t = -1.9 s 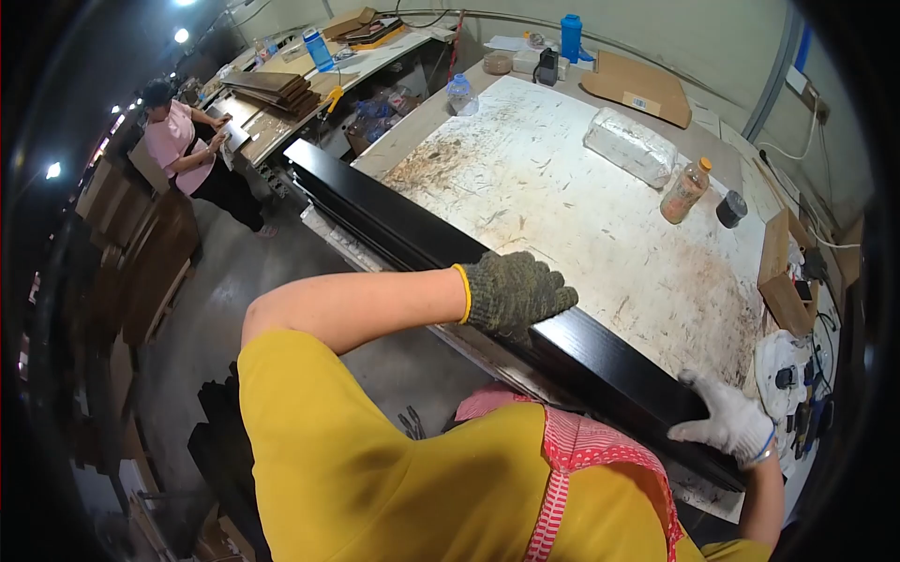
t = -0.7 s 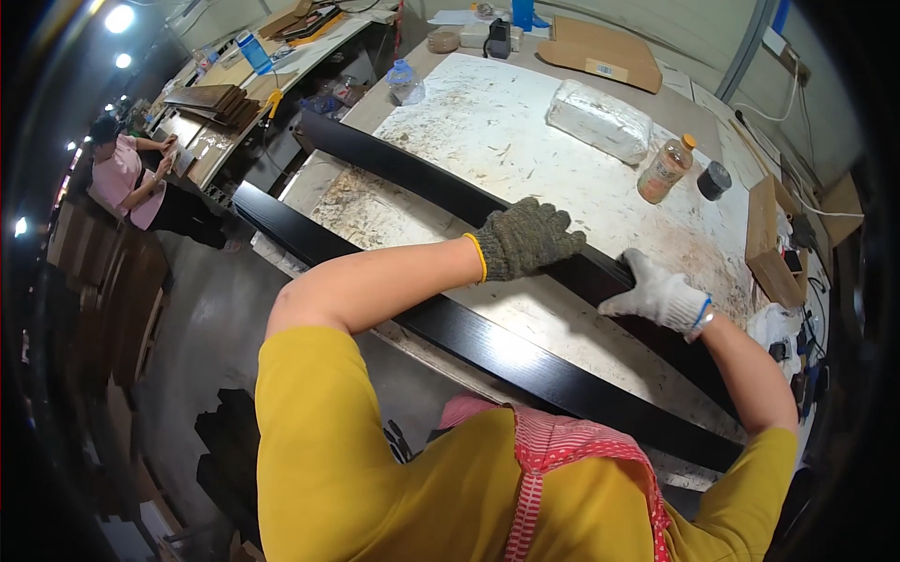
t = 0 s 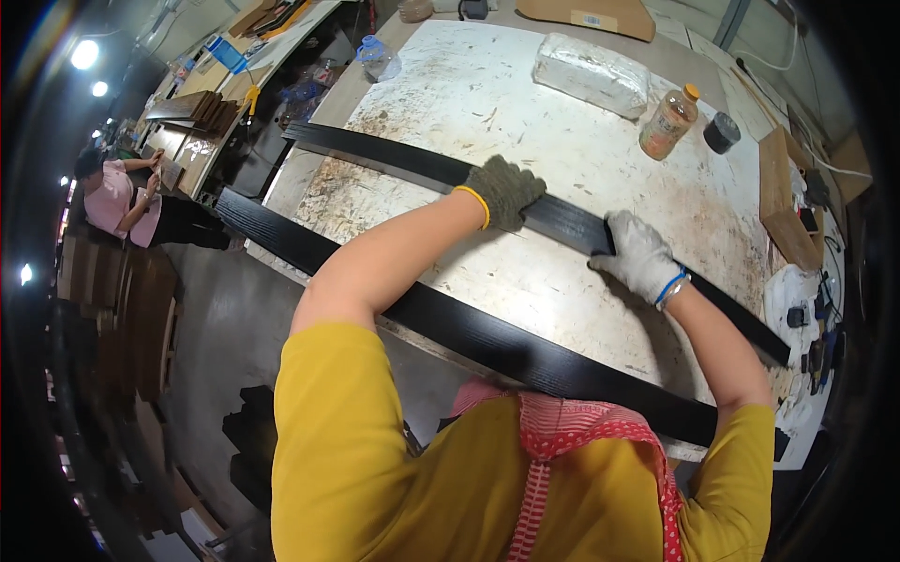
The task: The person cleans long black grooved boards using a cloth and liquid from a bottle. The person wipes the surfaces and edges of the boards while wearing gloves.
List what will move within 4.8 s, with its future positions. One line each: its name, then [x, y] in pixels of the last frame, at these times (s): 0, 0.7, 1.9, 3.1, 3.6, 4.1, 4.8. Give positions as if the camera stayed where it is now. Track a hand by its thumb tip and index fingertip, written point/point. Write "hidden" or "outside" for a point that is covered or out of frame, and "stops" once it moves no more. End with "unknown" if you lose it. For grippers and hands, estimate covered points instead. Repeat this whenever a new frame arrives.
bundle of long black boards: [548, 216] [555, 155] stops
bundle of long black boards: [499, 344] [499, 344] [517, 308] [534, 215] [544, 196] stops
left hand: [518, 224]/[528, 191] [495, 293]/[536, 209] [492, 322]/[548, 285] [526, 232]/[546, 204] [479, 359]/[506, 315] [465, 345]/[501, 312] [444, 341]/[468, 293]
right hand: [598, 264]/[612, 226] [643, 306]/[644, 272] [575, 375]/[588, 313] [587, 267]/[610, 199] [575, 305]/[581, 261] [549, 391]/[554, 337] [557, 371]/[578, 341]

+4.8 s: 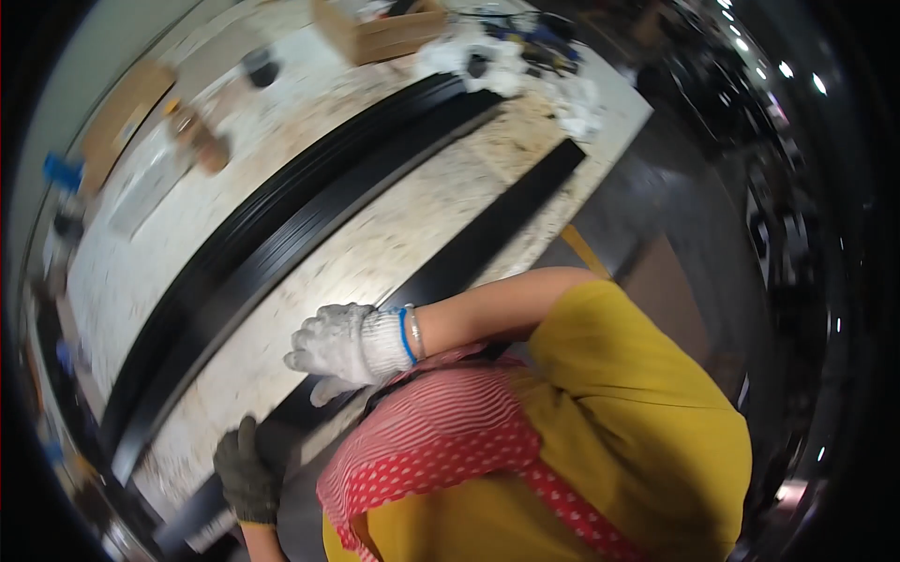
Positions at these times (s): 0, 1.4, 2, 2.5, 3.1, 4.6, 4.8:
bundle of long black boards: [330, 386] [315, 349] stops
white wiping cloth: [574, 107] [303, 353] [182, 531] [190, 522] [189, 532] [445, 293] [552, 142]
left hand: [284, 452]/[246, 417] [341, 379]/[281, 350] [192, 499]/[186, 503] [208, 495]/[197, 494] [192, 495]/[178, 495] [428, 376]/[399, 314] [316, 402]/[275, 360]
right hand: [325, 392]/[315, 351] [444, 253]/[404, 220] [443, 229]/[430, 214] [454, 222]/[441, 207] [434, 235]/[422, 224] [466, 294]/[450, 281] [580, 146]/[568, 127]

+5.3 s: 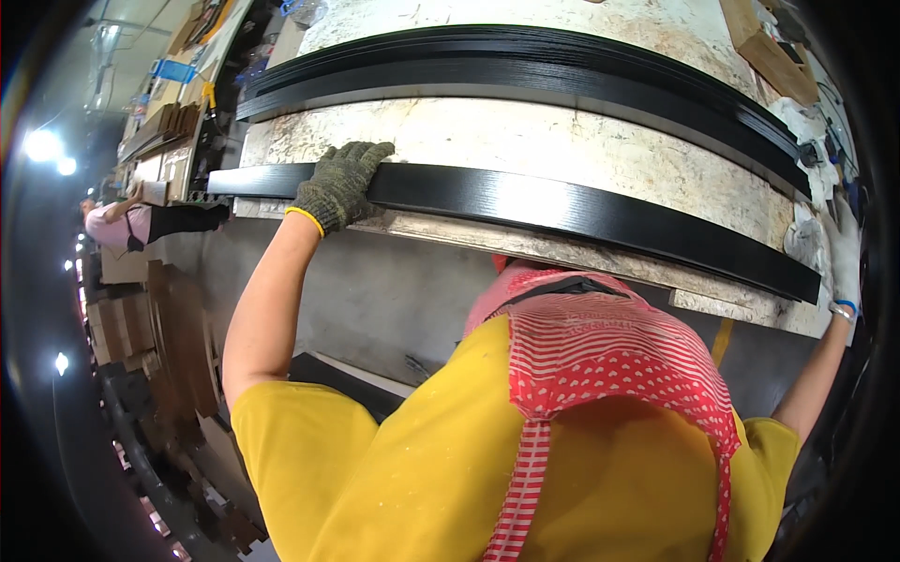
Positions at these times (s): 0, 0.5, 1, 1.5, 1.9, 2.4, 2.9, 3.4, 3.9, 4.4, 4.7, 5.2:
bundle of long black boards: [541, 44] [541, 44] [541, 44] [541, 44] [541, 44] [541, 44] [541, 44] [541, 44] [541, 44] [569, 70] [580, 77] [581, 72]
bundle of long black boards: [517, 200] [491, 232] [504, 174] [507, 147] [556, 148] stops
bundle of long black boards: hidden hidden [444, 205] [444, 205] [444, 205] [439, 204] [449, 188] [489, 161] [583, 165] [607, 172] stops
white wiping cloth: [807, 236] [813, 264] stops
left hand: [385, 210]/[391, 145] [388, 222]/[384, 167] [400, 142]/[405, 110] [415, 133]/[419, 94] [400, 194]/[409, 147] [395, 218]/[411, 178] [397, 188]/[406, 161] [436, 172]/[432, 124] [475, 35]/[472, 4] [524, 37]/[511, 33] [528, 57]/[521, 37] [524, 58]/[516, 39]
right hand: [836, 228]/[846, 208] [573, 253]/[576, 193] [569, 187]/[579, 137] [586, 155]/[577, 105] [586, 193]/[588, 154] [555, 243]/[559, 196] [546, 238]/[556, 189] [544, 166]/[528, 132] [536, 159]/[528, 124] [564, 171]/[566, 134] [560, 171]/[563, 136] [651, 163]/[677, 141]

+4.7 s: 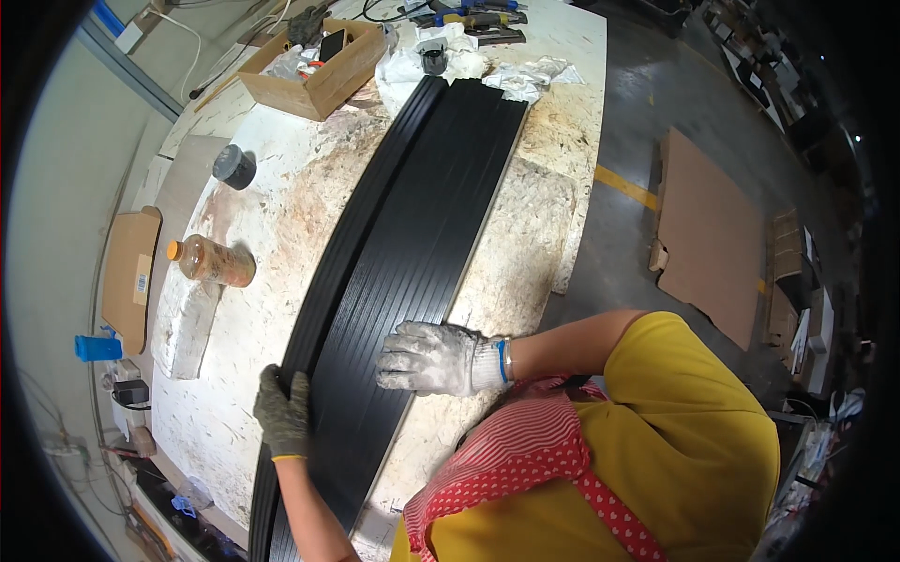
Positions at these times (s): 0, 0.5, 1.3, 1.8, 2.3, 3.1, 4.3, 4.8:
bundle of long black boards: [318, 292] [319, 295] [337, 291] [328, 333] [337, 307] [331, 356] stops
bundle of long black boards: [360, 302] [360, 302] [360, 302] [365, 352] [371, 325] [363, 374] stops
bundle of long black boards: [394, 312] [394, 312] [394, 312] [399, 369] [402, 338] [335, 491] stops
bundle of long black boards: [423, 320] [423, 320] [423, 320] [417, 378] [422, 345] [352, 514] stops
left hand: [298, 375]/[276, 368] [298, 378]/[276, 372] [286, 387]/[276, 388] [304, 363]/[286, 367] [296, 385]/[286, 382] [263, 495]/[250, 496] outside [259, 561]/[250, 555]
right hand: [413, 388]/[382, 381] [422, 309]/[402, 273] [449, 74]/[433, 64] [448, 74]/[433, 67] [405, 113]/[396, 84] [355, 253]/[330, 242] [357, 239]/[341, 230] [355, 247]/[339, 238]

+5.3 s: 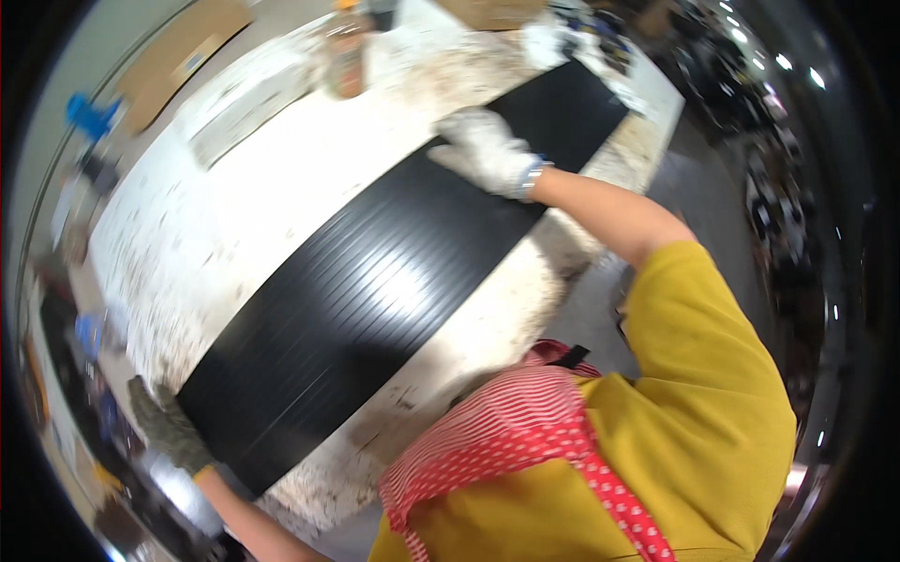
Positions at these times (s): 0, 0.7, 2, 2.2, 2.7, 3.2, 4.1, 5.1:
bundle of long black boards: [340, 242] [340, 242] [340, 242] [340, 242] [313, 222] [374, 242] [525, 123] [525, 123]
bundle of long black boards: [367, 268] [367, 268] [367, 268] [367, 268] [338, 252] [398, 272] [542, 147] [542, 147]
bundle of long black boards: [394, 295] [394, 295] [394, 295] [394, 295] [377, 283] [435, 301] [560, 172] [560, 172]
bundle of long black boards: [418, 320] [418, 320] [418, 320] [418, 320] [415, 307] [468, 324] [581, 196] [581, 196]
white wiping cloth: [629, 96] [629, 96] [686, 146] [647, 126] [578, 87] [614, 110] [687, 178] [645, 144]
left hand: [162, 380]/[138, 372] [312, 271]/[283, 238] [303, 226]/[283, 221] [288, 251]/[274, 258] [303, 237]/[285, 248] [337, 270]/[329, 287] [676, 194]/[669, 176] [619, 188]/[615, 144]
right hand: [439, 153]/[450, 136] [475, 152]/[468, 120] [721, 101]/[720, 87] [640, 68]/[639, 61] [531, 73]/[531, 67] [568, 100]/[569, 96] [718, 172]/[712, 160] [656, 127]/[658, 125]

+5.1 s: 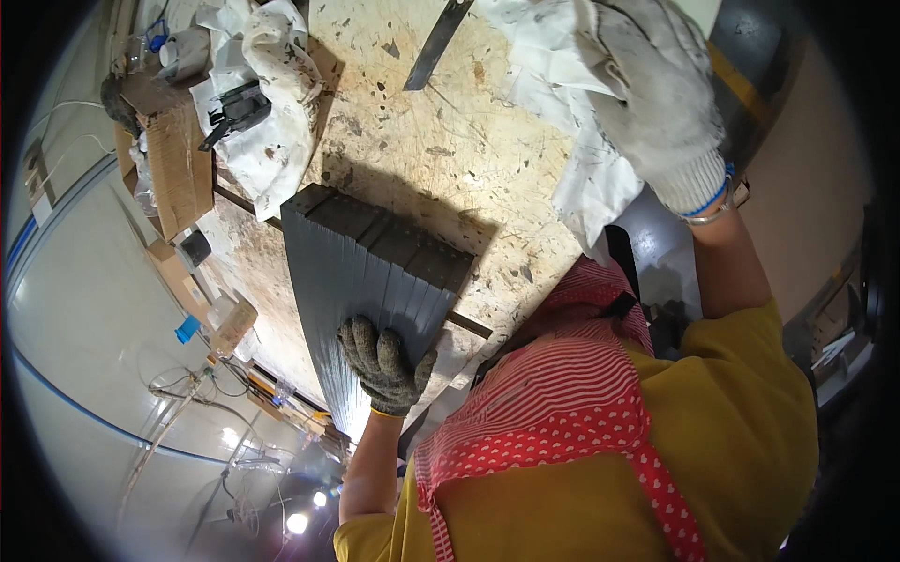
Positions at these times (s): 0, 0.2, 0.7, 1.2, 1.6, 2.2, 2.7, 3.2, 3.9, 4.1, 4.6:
white wiping cloth: [579, 105] [579, 98] [584, 95] [543, 127] [595, 186] [589, 189] [626, 155] [612, 175] [604, 174] [610, 171] [575, 145]
left hand: [430, 352]/[383, 328] [434, 358]/[386, 334] [432, 359]/[387, 335] [435, 354]/[389, 330] [436, 353]/[390, 328] [438, 353]/[395, 326] [437, 352]/[393, 326] [436, 353]/[394, 325] [438, 362]/[392, 334] [393, 362]/[340, 323] [322, 284]/[302, 268]
right hand: [591, 51]/[604, 29] [601, 53]/[611, 29] [598, 41]/[603, 10] [523, 100]/[489, 59] [479, 249]/[441, 210] [502, 243]/[451, 214] [457, 194]/[455, 166] [476, 243]/[473, 229] [468, 202]/[438, 171] [460, 202]/[442, 182] [452, 214]/[446, 203]

